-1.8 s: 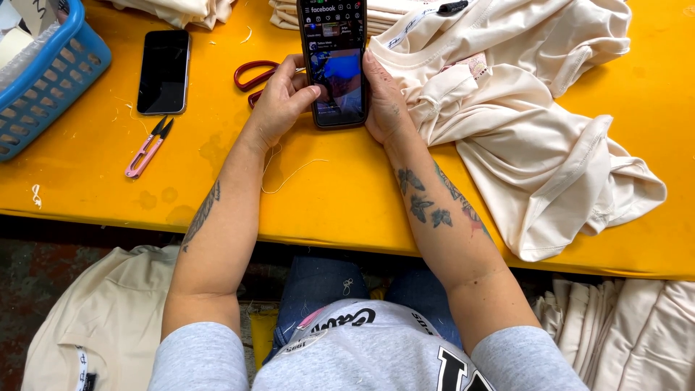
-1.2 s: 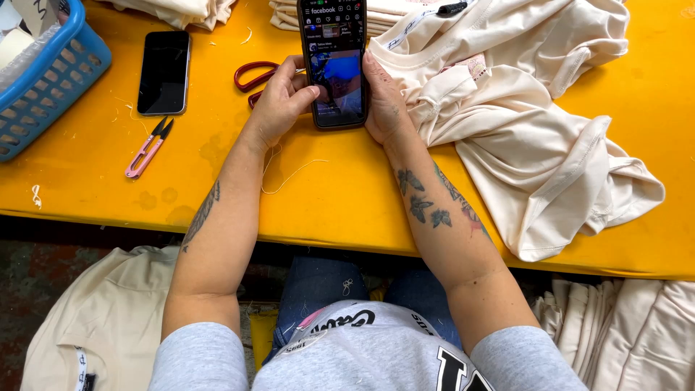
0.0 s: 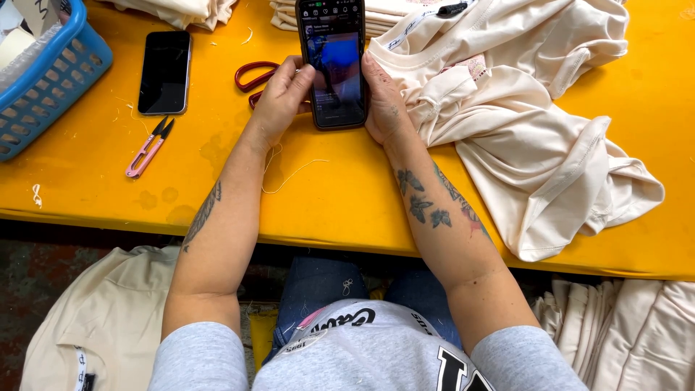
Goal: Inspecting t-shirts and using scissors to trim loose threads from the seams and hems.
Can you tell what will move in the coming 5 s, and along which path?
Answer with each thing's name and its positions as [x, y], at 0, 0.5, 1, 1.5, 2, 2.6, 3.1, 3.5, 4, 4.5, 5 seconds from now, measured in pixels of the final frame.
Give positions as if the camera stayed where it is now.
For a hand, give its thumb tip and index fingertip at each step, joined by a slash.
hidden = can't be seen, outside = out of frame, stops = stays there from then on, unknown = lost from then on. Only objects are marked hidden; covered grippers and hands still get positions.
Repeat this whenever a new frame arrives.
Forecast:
left hand: [311, 68]/[317, 67] [321, 87]/[319, 63] [308, 66]/[318, 67] [312, 70]/[319, 66] [322, 89]/[319, 63] stops

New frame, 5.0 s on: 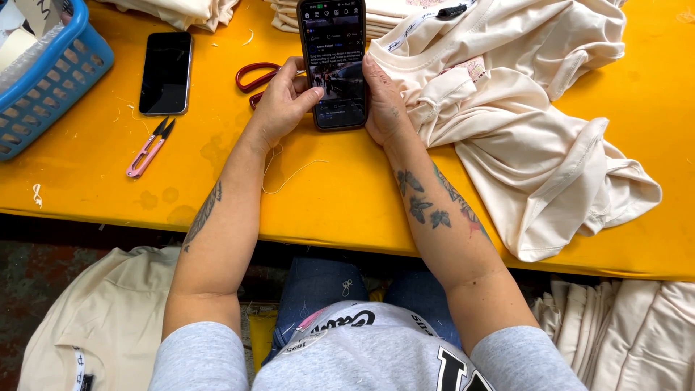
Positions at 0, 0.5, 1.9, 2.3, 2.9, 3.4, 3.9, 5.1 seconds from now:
black smartphone with lit screen: [335, 61] [334, 60] [334, 60] [333, 60] [331, 61] [311, 65] [322, 68] [335, 66]
left hand: [321, 90]/[320, 64] [321, 90]/[319, 64] [321, 91]/[320, 65] [322, 90]/[318, 67] [321, 78]/[318, 65] [323, 70]/[299, 57] [313, 68]/[308, 48] [316, 91]/[319, 47]
right hand: [365, 54]/[339, 53] [365, 54]/[341, 51] [366, 55]/[339, 54] [364, 56]/[342, 53] [363, 57]/[343, 54] [342, 71]/[327, 68] [354, 65]/[335, 64] [366, 58]/[346, 53]

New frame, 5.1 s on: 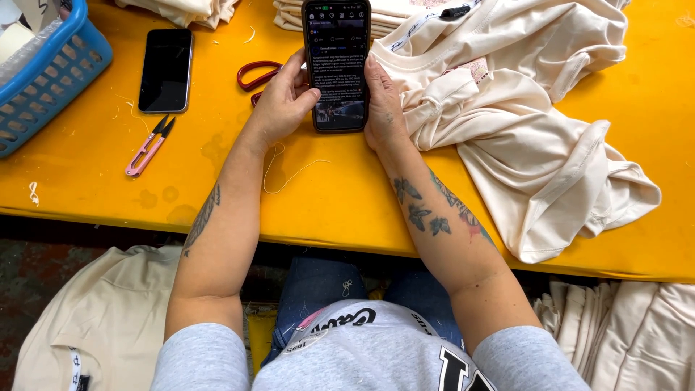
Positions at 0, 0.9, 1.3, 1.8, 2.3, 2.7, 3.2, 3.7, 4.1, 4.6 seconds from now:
black smartphone with lit screen: [338, 65] [337, 65] [337, 65] [337, 65] [336, 65] [336, 65] [336, 65] [336, 65] [336, 65] [294, 61]
left hand: [318, 91]/[322, 46] [318, 91]/[321, 46] [318, 91]/[321, 46] [318, 91]/[322, 48] [318, 92]/[320, 47] [319, 92]/[322, 49] [318, 92]/[323, 49] [318, 91]/[320, 47] [320, 90]/[321, 48] [275, 84]/[272, 52]

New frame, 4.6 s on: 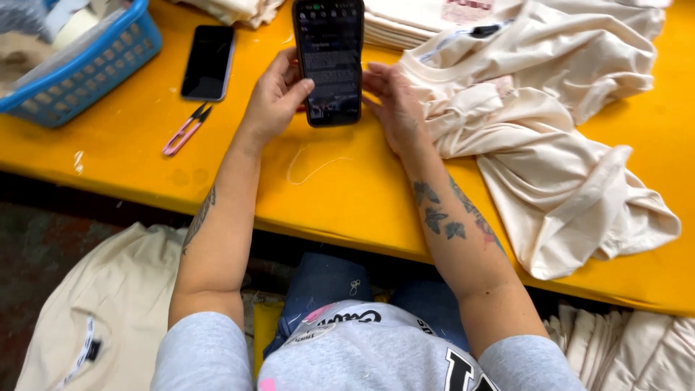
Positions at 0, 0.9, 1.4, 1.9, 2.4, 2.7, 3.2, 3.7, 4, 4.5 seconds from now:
black smartphone with lit screen: [330, 61] [93, 82] [99, 75] [93, 78] [102, 83] [102, 83] [100, 82] [104, 84] [103, 83] [98, 80]
left hand: [310, 80]/[310, 51] [72, 88]/[41, 65] [70, 84]/[20, 64] [74, 91]/[20, 81] [104, 96]/[72, 79] [102, 95]/[73, 77] [102, 95]/[77, 79] [106, 95]/[80, 78] stops

